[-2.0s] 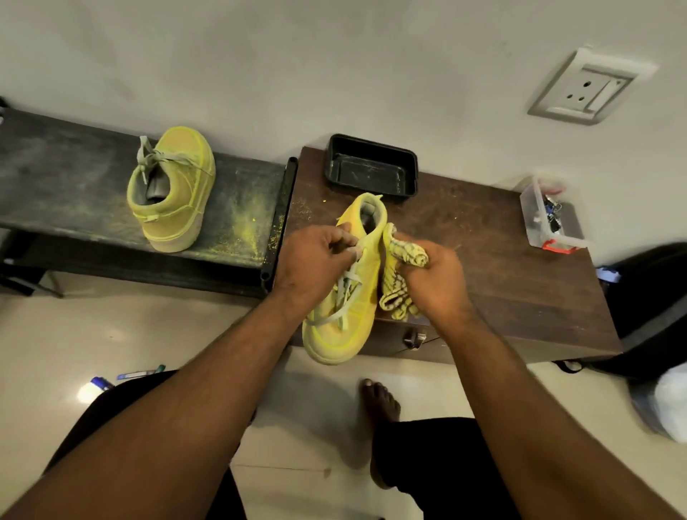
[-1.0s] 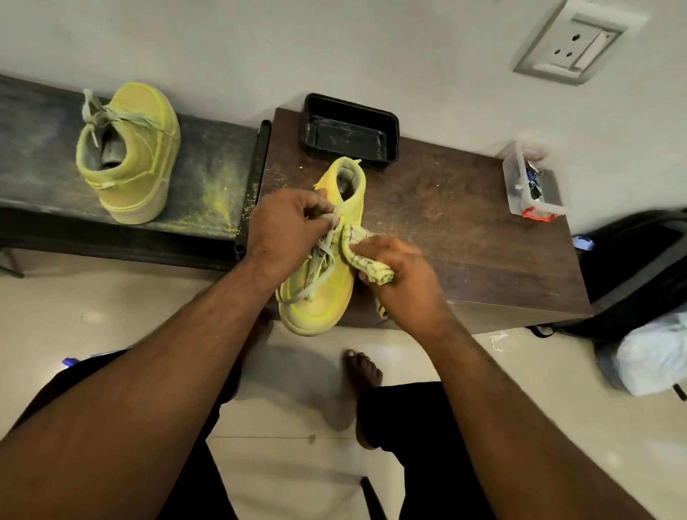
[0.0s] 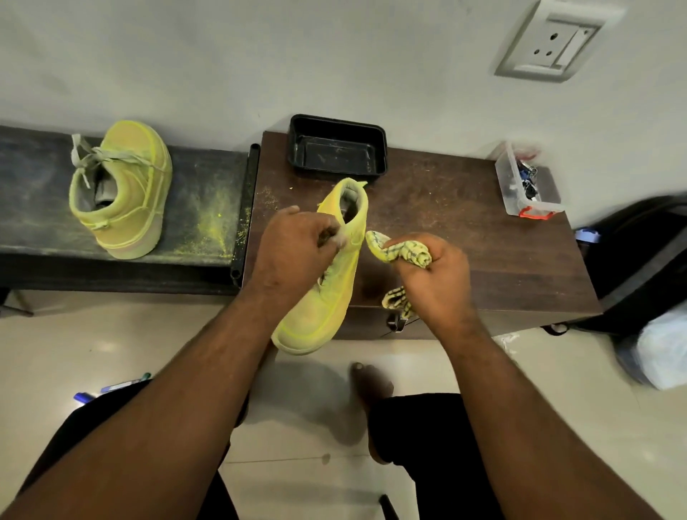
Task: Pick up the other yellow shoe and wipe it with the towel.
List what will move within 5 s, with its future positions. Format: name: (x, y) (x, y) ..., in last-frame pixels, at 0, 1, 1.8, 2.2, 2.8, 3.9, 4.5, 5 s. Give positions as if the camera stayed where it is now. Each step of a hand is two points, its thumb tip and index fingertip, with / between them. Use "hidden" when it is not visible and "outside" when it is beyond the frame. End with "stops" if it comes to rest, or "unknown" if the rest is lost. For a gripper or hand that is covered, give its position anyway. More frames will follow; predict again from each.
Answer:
yellow sneaker: (327, 273) (333, 286) (337, 287) (334, 286) (336, 281) (317, 260) (317, 258) (323, 264)
yellow checked towel: (400, 266) (365, 303) (384, 270) (370, 295) (392, 287) (376, 267) (370, 284) (404, 275)
left hand: (344, 234)/(339, 233) (361, 251)/(358, 236) (364, 254)/(369, 243) (358, 251)/(358, 245) (353, 245)/(350, 244) (331, 235)/(334, 234) (331, 235)/(335, 236) (342, 249)/(355, 251)
right hand: (394, 257)/(384, 243) (372, 279)/(369, 277) (395, 242)/(394, 245) (375, 265)/(375, 269) (390, 257)/(392, 254) (383, 252)/(384, 246) (374, 264)/(376, 259) (406, 252)/(408, 251)

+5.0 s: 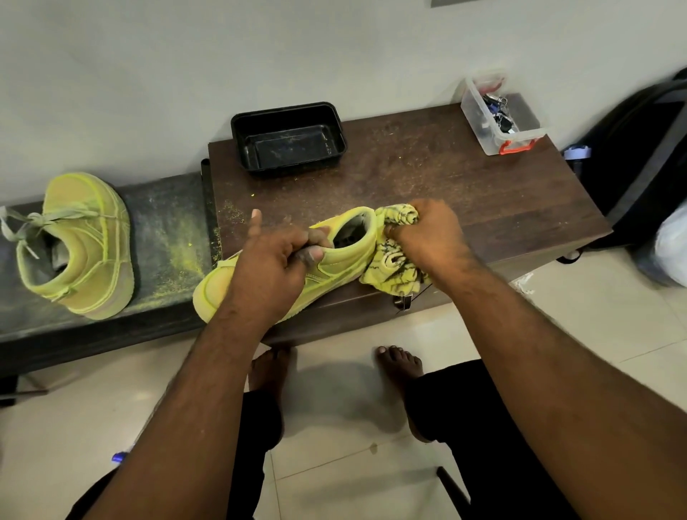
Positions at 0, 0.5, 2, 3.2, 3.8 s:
yellow sneaker: (301, 268) (300, 267) (300, 267) (293, 267) (285, 267)
yellow checked towel: (393, 253) (391, 232) (399, 241) (375, 334) (387, 207)
left hand: (317, 246)/(330, 245) (316, 245)/(329, 244) (317, 240)/(322, 231) stops
right hand: (388, 228)/(390, 227) (384, 212)/(381, 200) (405, 230)/(388, 220) (375, 326)/(344, 302) (384, 189)/(380, 177)

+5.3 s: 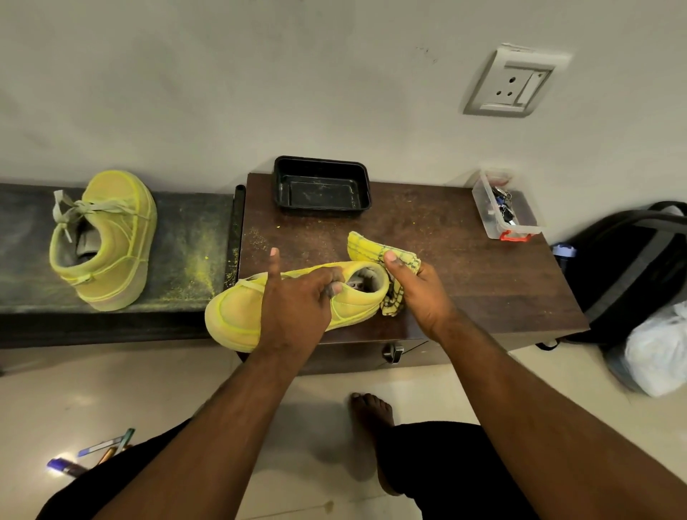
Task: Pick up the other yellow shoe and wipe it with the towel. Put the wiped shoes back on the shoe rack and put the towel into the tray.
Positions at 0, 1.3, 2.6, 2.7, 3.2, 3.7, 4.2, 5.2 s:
yellow sneaker: (301, 300) (304, 302) (331, 307) (331, 306) (334, 308) (184, 299) outside outside
yellow checked towel: (386, 268) (356, 370) (413, 356) (401, 373) (399, 342) (323, 336) (95, 256) (173, 221)
left hand: (339, 277)/(339, 275) (341, 283)/(346, 276) (363, 359)/(363, 365) (362, 355)/(361, 361) (351, 365)/(360, 354) (111, 378)/(146, 363) outside outside
right hand: (384, 253)/(369, 258) (377, 348)/(363, 347) (422, 335)/(406, 337) (406, 358)/(392, 360) (392, 344)/(389, 345) (323, 321)/(312, 327) (80, 244)/(93, 254) (171, 215)/(157, 217)

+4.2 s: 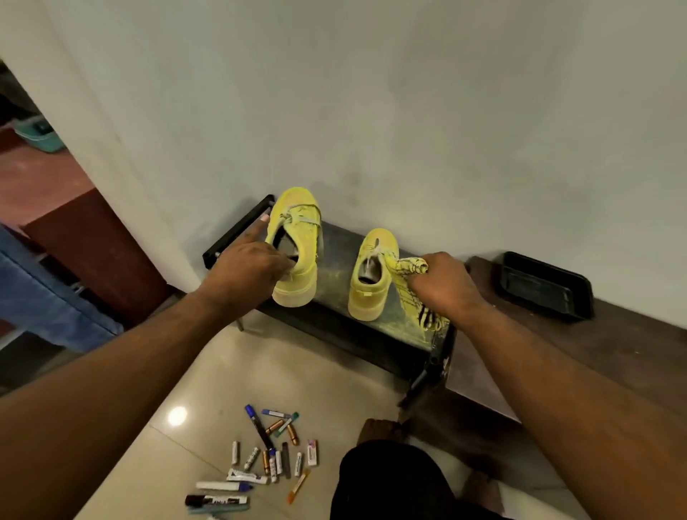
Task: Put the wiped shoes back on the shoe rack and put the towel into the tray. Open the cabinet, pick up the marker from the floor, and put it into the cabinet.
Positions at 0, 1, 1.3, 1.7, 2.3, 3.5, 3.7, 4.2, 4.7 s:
yellow sneaker: (295, 247) (320, 252) (316, 258) (316, 258) (325, 257) (307, 258) (304, 266) (302, 270) (314, 256)
yellow checked towel: (413, 287) (438, 280) (516, 270) (538, 279) stops
left hand: (267, 274)/(285, 270) (317, 257)/(326, 255) (451, 282)/(460, 264) (479, 308)/(477, 281) (339, 226)/(341, 215) (290, 254)/(297, 244) (274, 262)/(287, 251) (266, 256)/(279, 247) (288, 272)/(300, 243)
right hand: (415, 278)/(415, 286) (441, 274)/(431, 272) (525, 263)/(515, 258) (512, 285)/(528, 287) (395, 225)/(392, 218) (296, 228)/(290, 219) (306, 250)/(299, 248) (298, 254)/(294, 243) (338, 275)/(338, 263)

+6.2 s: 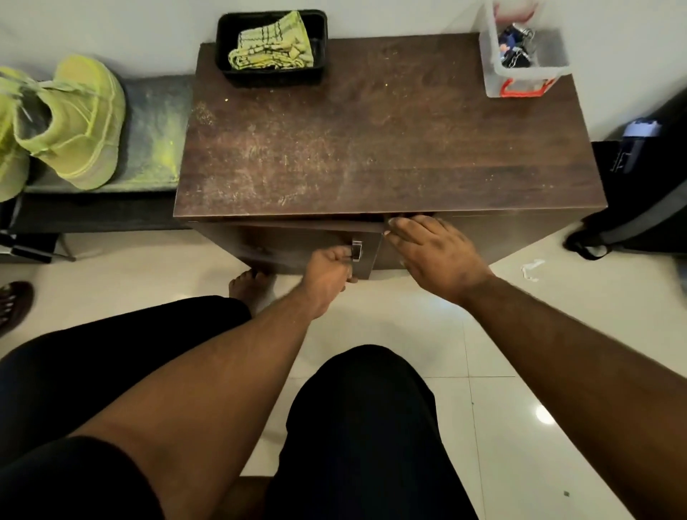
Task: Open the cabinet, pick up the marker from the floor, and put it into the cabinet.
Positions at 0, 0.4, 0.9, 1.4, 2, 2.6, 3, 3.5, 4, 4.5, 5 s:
brown cabinet door with metal latch: (295, 244) (290, 264) (228, 278) (219, 286) stops
plain brown cabinet door: (499, 234) (491, 234) (489, 246) (517, 271) (529, 299) (562, 278) stops
small white bottle: hidden hidden hidden hidden hidden hidden hidden (161, 415) (161, 415) (155, 409) (161, 364)
pink and white eraser: (189, 328) (189, 328) (189, 328) (189, 328) (189, 328) (189, 328) (189, 328) (189, 328) (189, 328) (194, 327) (204, 342)
left hand: (348, 274)/(361, 256) (345, 252)/(337, 281) (269, 364)/(231, 297) (313, 328)/(303, 273) (344, 325)/(334, 272) (248, 343)/(237, 290) (54, 252)/(31, 204) (49, 435)/(52, 421) (152, 414)/(137, 422) (162, 406)/(148, 406) (162, 363)/(157, 361)
right hand: (410, 260)/(391, 232) (402, 238)/(379, 210) (389, 286)/(397, 293) (436, 323)/(447, 326) (554, 380)/(549, 373) (457, 316)/(466, 307) (182, 254)/(211, 245) (72, 321)/(85, 318) (170, 331)/(169, 321) (186, 330)/(196, 313) (199, 336)/(199, 328)

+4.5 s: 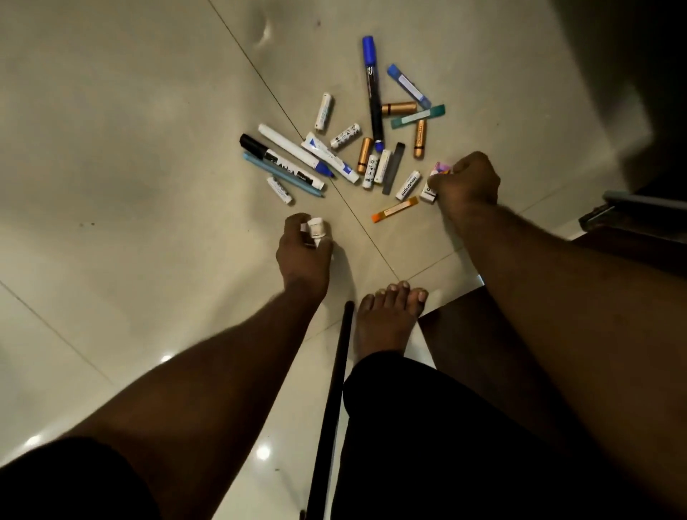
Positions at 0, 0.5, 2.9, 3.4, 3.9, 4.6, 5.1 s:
small white bottle: (316, 231) (384, 210) outside outside outside outside hidden
pink and white eraser: (435, 182) (432, 222) outside outside outside outside hidden
left hand: (327, 239)/(312, 217) (393, 215)/(385, 199) outside unknown
right hand: (428, 178)/(456, 168) (435, 210)/(446, 200) outside unknown

